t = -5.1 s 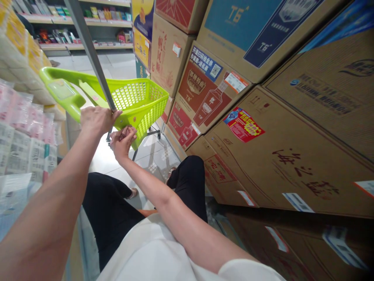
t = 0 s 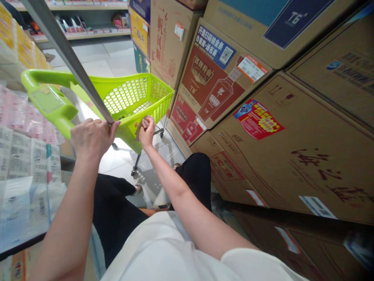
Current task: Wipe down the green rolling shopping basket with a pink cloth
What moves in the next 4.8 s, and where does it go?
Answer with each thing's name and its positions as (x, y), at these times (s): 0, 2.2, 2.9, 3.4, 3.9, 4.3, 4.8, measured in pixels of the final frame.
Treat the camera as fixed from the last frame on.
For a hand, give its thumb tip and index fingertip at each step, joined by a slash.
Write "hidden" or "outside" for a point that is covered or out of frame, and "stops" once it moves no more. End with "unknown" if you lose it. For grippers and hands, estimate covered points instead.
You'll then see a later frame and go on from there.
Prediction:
green rolling shopping basket: (123, 104) (124, 103) (119, 102) (113, 106) (108, 108) stops
pink cloth: (143, 126) (131, 141) (124, 121) (124, 126) (102, 112) (104, 119) (100, 112)
left hand: (117, 123)/(107, 130) (118, 121)/(108, 131) (111, 129)/(111, 132) (97, 127)/(101, 135) (89, 128)/(95, 141) stops
right hand: (142, 128)/(143, 121) (131, 135)/(134, 127) (123, 126)/(116, 122) (116, 132)/(118, 117) (93, 120)/(102, 97) (90, 121)/(103, 104) (82, 115)/(98, 94)

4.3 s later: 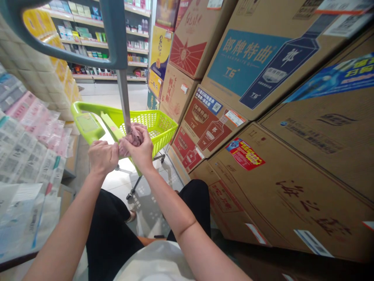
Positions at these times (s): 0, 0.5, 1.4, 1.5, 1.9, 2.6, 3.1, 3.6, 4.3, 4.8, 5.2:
pink cloth: (131, 139) (131, 134) (130, 124) (130, 105) (135, 132) (141, 112) (143, 126) (144, 112) (141, 140) (143, 143) (155, 144)
left hand: (117, 145)/(116, 156) (117, 146)/(117, 157) (118, 146)/(116, 158) (118, 146)/(117, 159) (119, 146)/(119, 158) (126, 145)/(125, 156) (130, 145)/(129, 155) (131, 148)/(130, 158) (131, 149)/(130, 158) (117, 139)/(116, 151) (133, 140)/(131, 152)
right hand: (122, 139)/(133, 129) (120, 134)/(133, 123) (117, 125)/(130, 112) (114, 112)/(128, 97) (121, 132)/(135, 118) (130, 114)/(139, 102) (135, 120)/(137, 112) (130, 118)/(133, 109) (134, 135)/(134, 130) (137, 146)/(138, 142) (148, 142)/(149, 138)

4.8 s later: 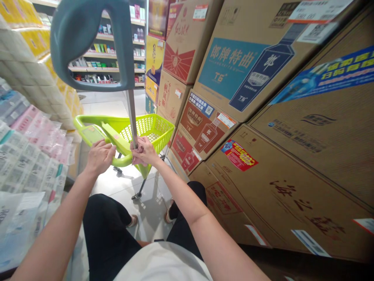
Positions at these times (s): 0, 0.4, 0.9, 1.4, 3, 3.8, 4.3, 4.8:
green rolling shopping basket: (130, 136) (128, 136) (120, 136) (121, 138) (129, 134) stops
pink cloth: (138, 149) (150, 149) (137, 156) (149, 163) (148, 166) (157, 152) (160, 150) (158, 145)
left hand: (112, 147)/(112, 158) (127, 148)/(126, 158) (122, 153)/(121, 163) (121, 157)/(121, 167) (130, 157)/(128, 167) (143, 153)/(140, 156) (147, 158)/(145, 158) (149, 160)/(147, 153)
right hand: (133, 152)/(134, 149) (143, 148)/(144, 144) (135, 162)/(130, 154) (145, 161)/(143, 155) (152, 160)/(149, 154) (155, 146)/(150, 145) (156, 144)/(151, 145) (150, 146)/(150, 149)

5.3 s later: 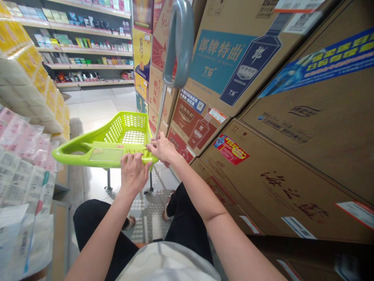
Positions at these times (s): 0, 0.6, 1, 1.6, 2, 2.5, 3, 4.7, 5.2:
pink cloth: (158, 150) (164, 156) (165, 158) (166, 153) (164, 156) (161, 157) (164, 152) (175, 151) hidden
left hand: (150, 163)/(146, 155) (157, 159)/(153, 151) (155, 160)/(151, 155) (142, 162)/(132, 146) (152, 161)/(139, 146) (152, 162)/(144, 148) (152, 161)/(143, 147) (150, 164)/(144, 146) (148, 163)/(143, 146)
right hand: (146, 145)/(149, 149) (168, 145)/(161, 146) (171, 146)/(164, 146) (162, 149)/(159, 147) (158, 151)/(157, 151) (152, 151)/(154, 155) (154, 152)/(156, 155) (175, 150)/(173, 144) unknown

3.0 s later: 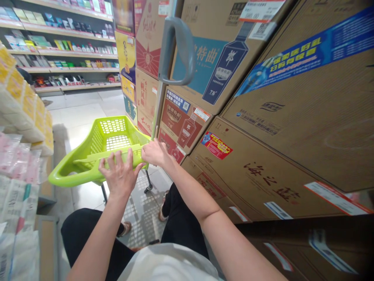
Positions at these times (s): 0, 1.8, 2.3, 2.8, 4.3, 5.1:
pink cloth: (153, 153) (165, 152) hidden hidden (134, 158) (140, 158)
left hand: (142, 163)/(132, 149) (140, 166)/(133, 149) (138, 165)/(132, 149) (141, 162)/(133, 148) (125, 170)/(109, 156) (126, 171)/(110, 168)
right hand: (143, 154)/(146, 157) (165, 150)/(162, 145) unknown

